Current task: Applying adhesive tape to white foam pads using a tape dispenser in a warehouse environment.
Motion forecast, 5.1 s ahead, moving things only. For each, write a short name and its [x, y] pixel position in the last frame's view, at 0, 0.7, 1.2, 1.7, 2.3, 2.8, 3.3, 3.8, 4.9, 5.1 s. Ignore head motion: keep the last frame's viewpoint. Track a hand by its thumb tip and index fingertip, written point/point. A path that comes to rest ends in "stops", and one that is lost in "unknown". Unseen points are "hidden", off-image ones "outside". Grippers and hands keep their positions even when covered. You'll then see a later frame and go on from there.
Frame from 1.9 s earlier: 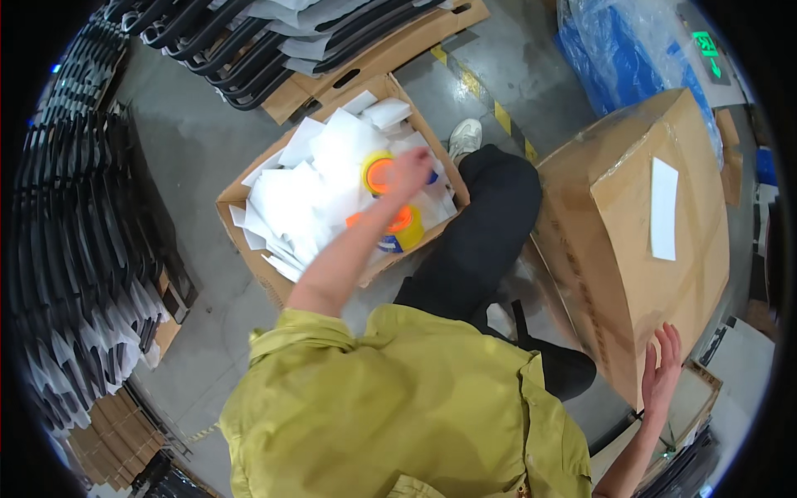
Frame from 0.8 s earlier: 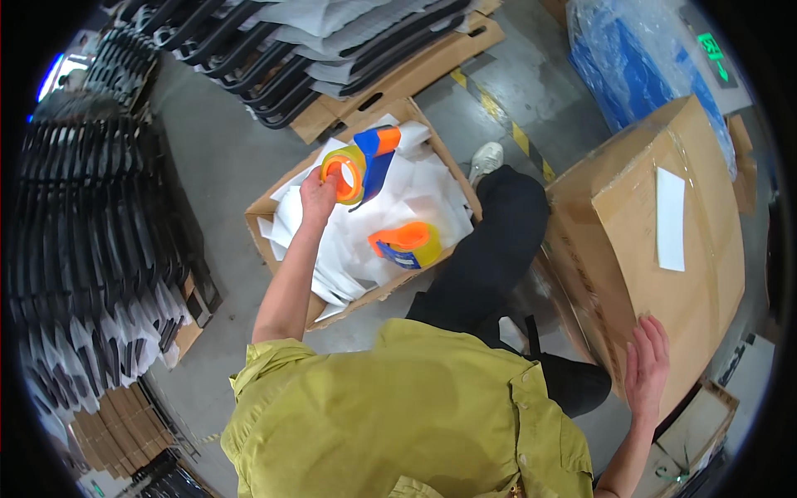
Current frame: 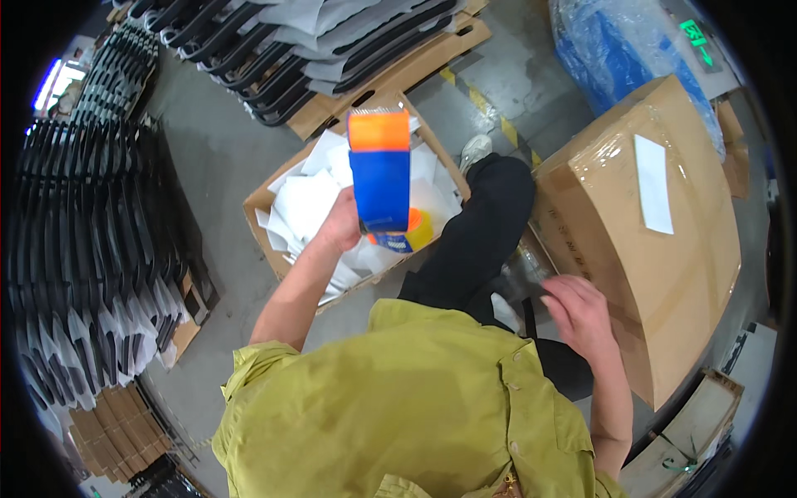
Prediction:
blue and orange tape dispenser with thin roll: [380, 177] [483, 171] [504, 197] [492, 183] [490, 131] [509, 74] [523, 86] [502, 6] stops
left hand: [387, 194]/[393, 187] [453, 192]/[462, 202] [481, 225]/[484, 208] [464, 217]/[487, 200] [462, 183]/[486, 189] [467, 226]/[461, 200] [477, 235]/[477, 210] [497, 233]/[490, 198] [391, 232]/[390, 215] [411, 241]/[417, 222]
right hand: [548, 300]/[550, 286] [533, 182]/[503, 183] [559, 193]/[522, 182] [555, 239]/[527, 200] [552, 178]/[531, 147] [522, 74]/[531, 68] [528, 65]/[532, 61] [537, 75]/[533, 69] [554, 317]/[548, 316] [549, 316]/[544, 314]

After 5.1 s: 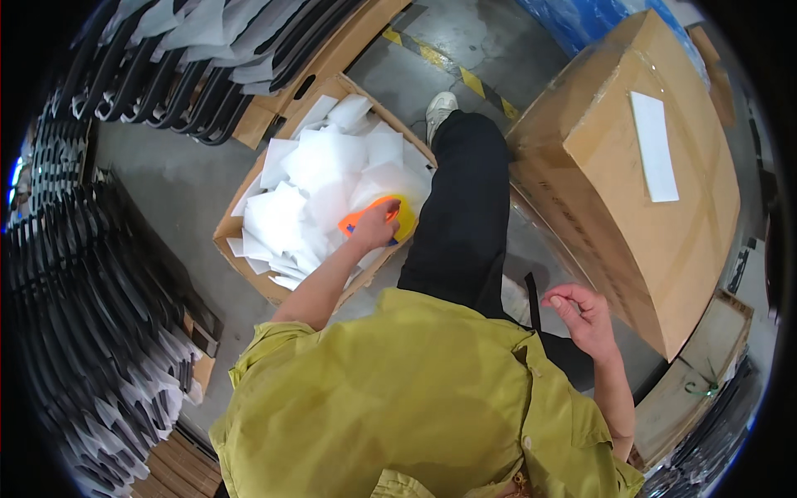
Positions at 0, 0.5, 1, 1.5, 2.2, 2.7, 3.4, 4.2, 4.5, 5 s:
blue and orange tape dispenser with thick yellow roll: [384, 219] [349, 203] [652, 206] [750, 302] [699, 333] [683, 365] [645, 386] [642, 384] [663, 383] [707, 303]
white foam pad: [654, 146] [654, 146] [654, 146] [654, 146] [654, 146] [665, 125] [696, 165] stops
white foam pad: hidden hidden hidden hidden [740, 319] [734, 331] [707, 197] [709, 272] [688, 245] [688, 245]
left hand: [394, 228]/[396, 206] [335, 192]/[339, 187] outside/[636, 77] [687, 366]/[697, 341] [691, 294]/[701, 296] [636, 164]/[645, 150] [726, 186]/[718, 178] [667, 290]/[683, 275] [644, 248]/[669, 238] [380, 187]/[377, 193]
right hand: [555, 300]/[550, 297] [544, 300]/[540, 297] [638, 318]/[639, 313] [721, 363]/[724, 340] [685, 350]/[688, 316] [661, 391]/[671, 356] [624, 415]/[633, 379] [616, 407]/[631, 375] [639, 400]/[649, 373] [689, 312]/[696, 317]

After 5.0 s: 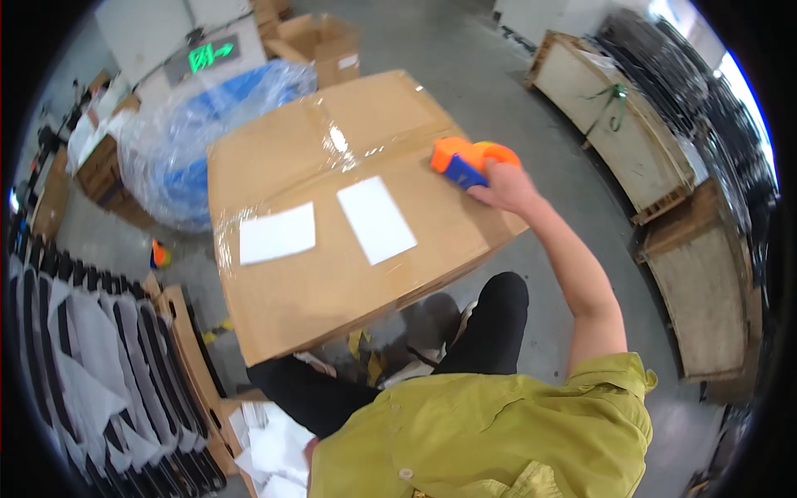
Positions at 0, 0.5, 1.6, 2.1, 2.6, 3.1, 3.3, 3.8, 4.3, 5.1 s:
white foam pad: [278, 234] [278, 234] [277, 222] [321, 258] [337, 267] stops
white foam pad: [376, 219] [376, 219] [370, 206] [355, 237] [362, 241] stops
left hand: [288, 430]/[293, 433] [355, 496]/outside [301, 249]/[292, 233] [378, 294]/[367, 267] [297, 467]/[270, 473] [263, 409]/[234, 405] [263, 411]/[247, 406] [275, 454]/[261, 446] [304, 417]/[290, 406] [196, 420]/[192, 418]
right hand: [477, 191]/[489, 175] [431, 397]/[432, 383] [410, 228]/[408, 222] [403, 245]/[391, 239] [412, 235]/[390, 228] [431, 239]/[400, 232] [431, 240]/[403, 234] [425, 236]/[397, 230] [418, 235]/[392, 226] outside

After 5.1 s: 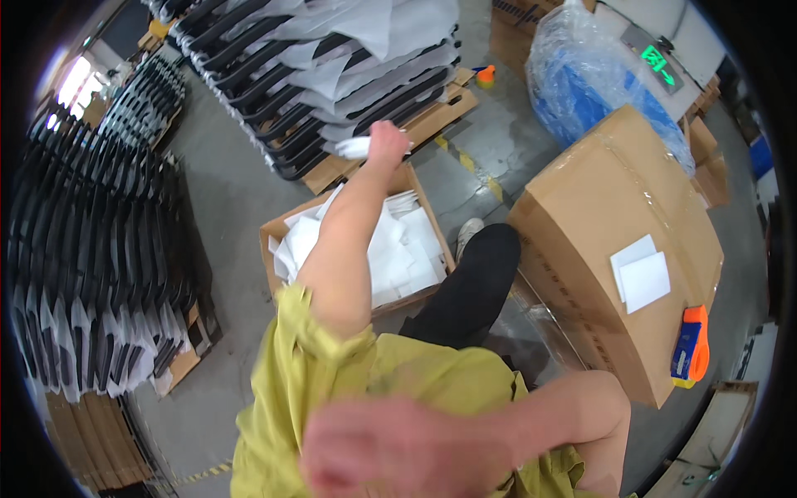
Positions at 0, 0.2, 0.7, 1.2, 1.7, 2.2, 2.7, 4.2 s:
blue and orange tape dispenser with thick yellow roll: [690, 346] [690, 346] [690, 346] [690, 346] [690, 346] [692, 339] [692, 351] [629, 446]
white foam pad: [645, 281] [645, 281] [645, 281] [645, 281] [645, 281] [645, 281] [653, 309] [685, 341]
small stack of white foam pads: [359, 147] [395, 96] [474, 41] [554, 121] [611, 210] [656, 221] [630, 201] [628, 205]
left hand: [393, 145]/[391, 141] [385, 100]/[387, 94] [468, 41]/[460, 25] unknown
right hand: [336, 478]/[340, 457] outside outside [585, 400]/[583, 396] [660, 410]/[656, 414] [677, 351]/[695, 342] [649, 330]/[651, 317] [604, 467]/[612, 456]

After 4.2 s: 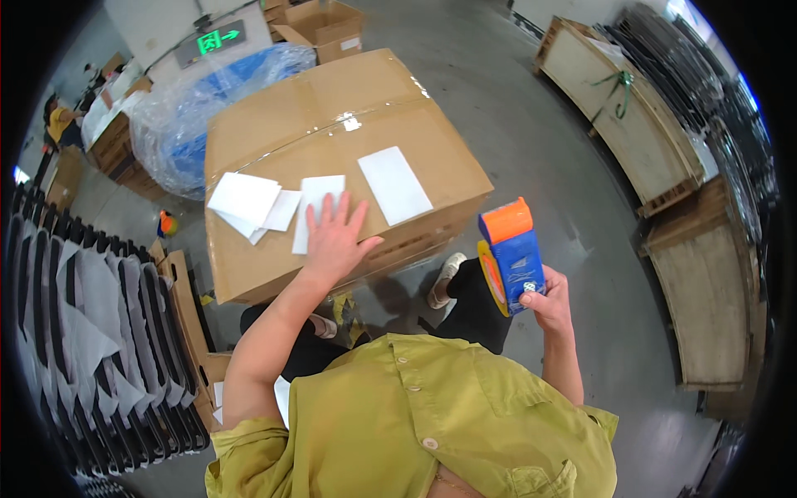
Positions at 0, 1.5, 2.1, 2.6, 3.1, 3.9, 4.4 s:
blue and orange tape dispenser with thick yellow roll: [511, 258] [468, 282] [459, 260] [463, 275] [466, 297] [478, 292] [473, 289]
white foam pad: [395, 186] [395, 186] [409, 187] [408, 195] [404, 188] [271, 79] [236, 120]
left hand: [382, 239]/[368, 202] [432, 208]/[429, 212] [397, 158]/[391, 153] [379, 227]/[382, 239] [424, 209]/[425, 213] [247, 124]/[241, 98] [232, 131]/[226, 125]
right hand: [520, 294]/[517, 272] [484, 323]/[480, 306] [475, 279]/[469, 280] [481, 292]/[468, 286] [482, 332]/[477, 320] [499, 291]/[488, 293] [499, 293]/[494, 306]

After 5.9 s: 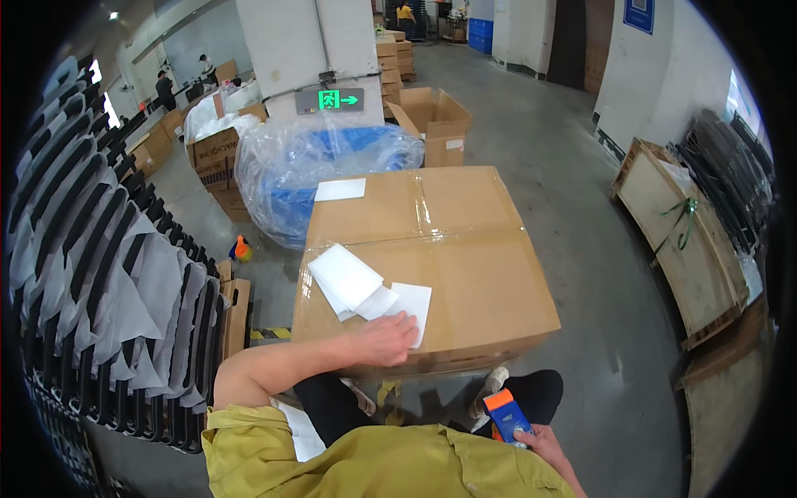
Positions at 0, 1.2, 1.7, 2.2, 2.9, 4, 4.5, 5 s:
blue and orange tape dispenser with thick yellow roll: [507, 418] [507, 405] [495, 399] [498, 402] [514, 405] [504, 405] [499, 404] [491, 402]
white foam pad: [410, 311] [486, 315] [486, 314] [482, 318] [494, 276] [342, 207] [342, 207] [333, 204]
left hand: [405, 354]/[414, 329] [497, 301]/[494, 302] [485, 290]/[484, 276] [463, 335]/[464, 356] [497, 310]/[500, 309] [337, 222]/[332, 211] [333, 223]/[331, 212] [357, 308]/[363, 265]
right hand: [515, 434]/[508, 434] [507, 436]/[506, 426] [503, 418]/[494, 416] [505, 425]/[498, 420] [524, 428]/[515, 423] [516, 405]/[507, 412] [509, 406]/[502, 414] [501, 406]/[491, 411]

